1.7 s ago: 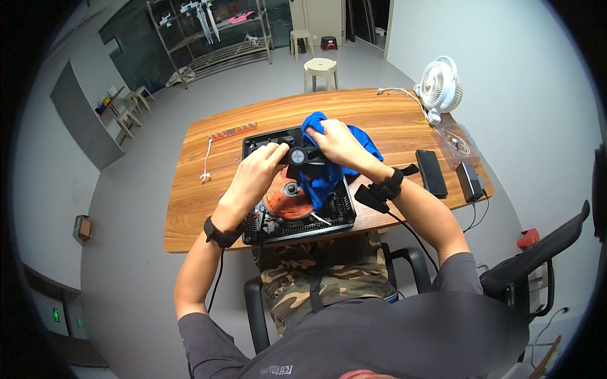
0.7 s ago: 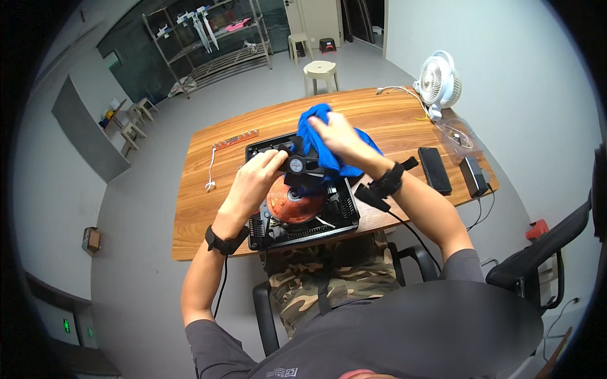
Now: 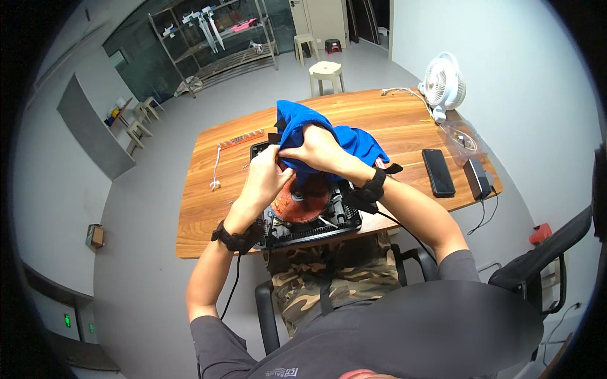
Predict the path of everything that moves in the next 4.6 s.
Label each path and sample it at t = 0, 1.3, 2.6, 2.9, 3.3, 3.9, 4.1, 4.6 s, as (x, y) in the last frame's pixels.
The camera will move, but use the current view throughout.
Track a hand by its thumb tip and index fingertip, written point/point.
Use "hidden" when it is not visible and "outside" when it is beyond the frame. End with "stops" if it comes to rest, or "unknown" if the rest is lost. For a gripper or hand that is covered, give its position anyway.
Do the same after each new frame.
black cooling fan with bracket and red wire: (287, 156) (284, 147) (243, 115) (232, 120) (236, 129) (255, 150) (268, 153) (284, 155)
blue cloth: (321, 135) (317, 136) (328, 131) (367, 117) (385, 127) (368, 145) (369, 136) (369, 136)
left hand: (288, 166)/(281, 154) (277, 146)/(274, 142) (239, 118)/(236, 118) (223, 122)/(221, 116) (226, 131)/(223, 119) (250, 146)/(249, 133) (264, 149)/(264, 131) (280, 150)/(277, 131)
right hand: (282, 154)/(287, 120) (319, 102)/(309, 117) (330, 90)/(325, 89) (374, 56)/(372, 62) (380, 77)/(383, 77) (371, 141)/(379, 139) (355, 129)/(358, 126) (300, 160)/(276, 140)

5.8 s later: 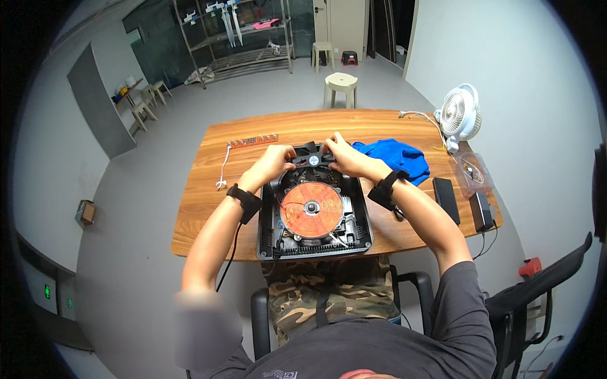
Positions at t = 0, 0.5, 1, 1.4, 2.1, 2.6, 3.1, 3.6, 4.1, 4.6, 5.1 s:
black cooling fan with bracket and red wire: (313, 160) (315, 174) stops
left hand: (294, 168)/(293, 157) (294, 182)/(295, 171) (294, 182)/(296, 169) (294, 183)/(297, 171) (274, 196)/(275, 191) (296, 210)/(295, 202) (289, 203)/(286, 203) (272, 212)/(272, 210) (271, 199)/(273, 200) (277, 213)/(275, 209) (280, 216)/(278, 212)
right hand: (332, 167)/(325, 151) (336, 178)/(331, 167) (339, 178)/(333, 168) (338, 174)/(333, 168) (336, 168)/(334, 168) (336, 167)/(333, 167) (341, 174)/(333, 166) (345, 174)/(338, 167) stops

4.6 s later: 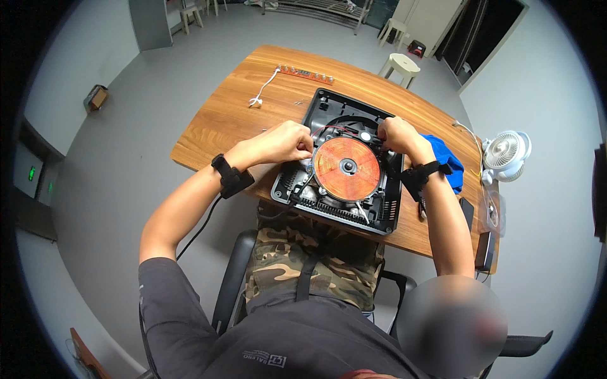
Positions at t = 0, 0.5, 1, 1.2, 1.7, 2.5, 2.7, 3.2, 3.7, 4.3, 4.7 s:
left hand: (308, 156)/(307, 152) (309, 161)/(309, 156) (310, 166)/(309, 160) (308, 166)/(307, 161) (307, 169)/(308, 163) (308, 170)/(306, 163) (305, 171)/(303, 165) (299, 134)/(306, 132) (307, 137)/(301, 132) (306, 137)/(299, 132) (313, 128)/(315, 124)

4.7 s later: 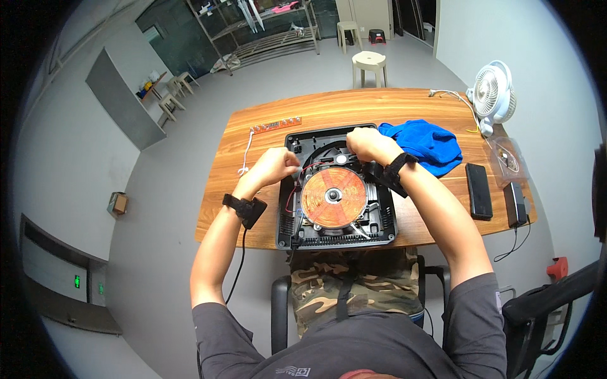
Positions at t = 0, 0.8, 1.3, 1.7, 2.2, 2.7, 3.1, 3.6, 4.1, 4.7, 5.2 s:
screwdriver with red, black and white handle: (426, 197) (426, 197) (426, 197) (426, 197) (426, 197) (426, 197) (426, 197) (426, 197) (426, 197) (425, 177) (440, 159)
left hand: (296, 172)/(297, 168) (288, 186)/(290, 177) (292, 193)/(294, 185) (295, 195)/(295, 187) (300, 166)/(308, 160) (298, 169)/(319, 165) (298, 171)/(319, 165) (299, 163)/(318, 164) (299, 163)/(310, 159) (254, 189)/(257, 185) (257, 185)/(257, 182)
right hand: (360, 152)/(358, 151) (361, 155)/(358, 152) (360, 151)/(358, 151) (359, 151)/(358, 151) (360, 152)/(358, 151) (360, 154)/(358, 152) (371, 156)/(358, 153) (373, 154)/(356, 153) (414, 165)/(415, 156) (422, 188)/(426, 168) (444, 159)/(447, 147)

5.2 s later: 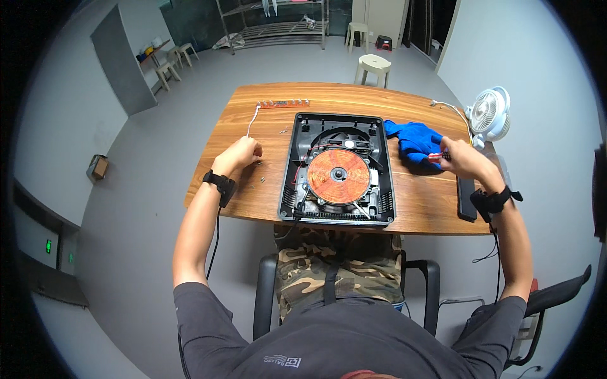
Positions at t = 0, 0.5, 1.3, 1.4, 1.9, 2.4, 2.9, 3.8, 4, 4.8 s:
screwdriver with red, black and white handle: (440, 157) (418, 112) (368, 100) (366, 100) (370, 100) (380, 107) (384, 109) (396, 108) (398, 107) (406, 106)
left hand: (257, 158)/(257, 155) (252, 152)/(255, 149) (278, 131)/(278, 132) (278, 131)/(277, 132) (304, 130)/(303, 125) (330, 140)/(329, 136) (333, 139)/(333, 135) (336, 138)/(338, 133) (339, 140)/(341, 132) (342, 144)/(343, 135)
right hand: (442, 160)/(445, 150) (421, 110)/(429, 99) (365, 103)/(376, 94) (364, 103)/(375, 95) (364, 102)/(373, 93) (366, 109)/(375, 98) (369, 110)/(379, 99) (382, 105)/(393, 100) (383, 104)/(393, 102) (393, 102)/(404, 99)

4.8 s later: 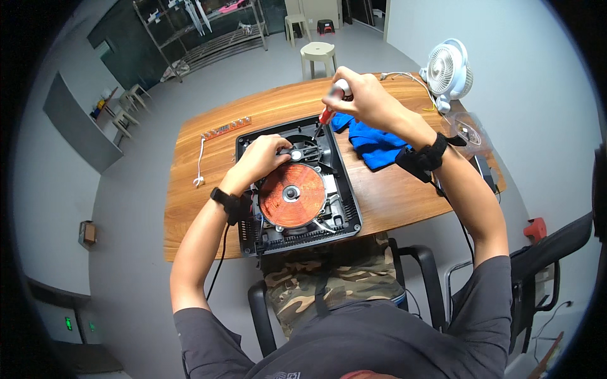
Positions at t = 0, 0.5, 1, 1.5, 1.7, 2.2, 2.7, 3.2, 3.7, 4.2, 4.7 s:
screwdriver with red, black and white handle: (330, 107) (335, 112) (328, 116) (320, 117) (317, 119) (317, 121) (321, 115) stops
right hand: (324, 100)/(337, 90) (328, 108)/(343, 98) (321, 112)/(333, 99) (309, 116)/(317, 100) (303, 112)/(313, 101) (303, 104)/(322, 98) (307, 97)/(324, 89) (314, 94)/(339, 94) (313, 102)/(322, 87) (307, 104)/(328, 93) (308, 103)/(314, 90)

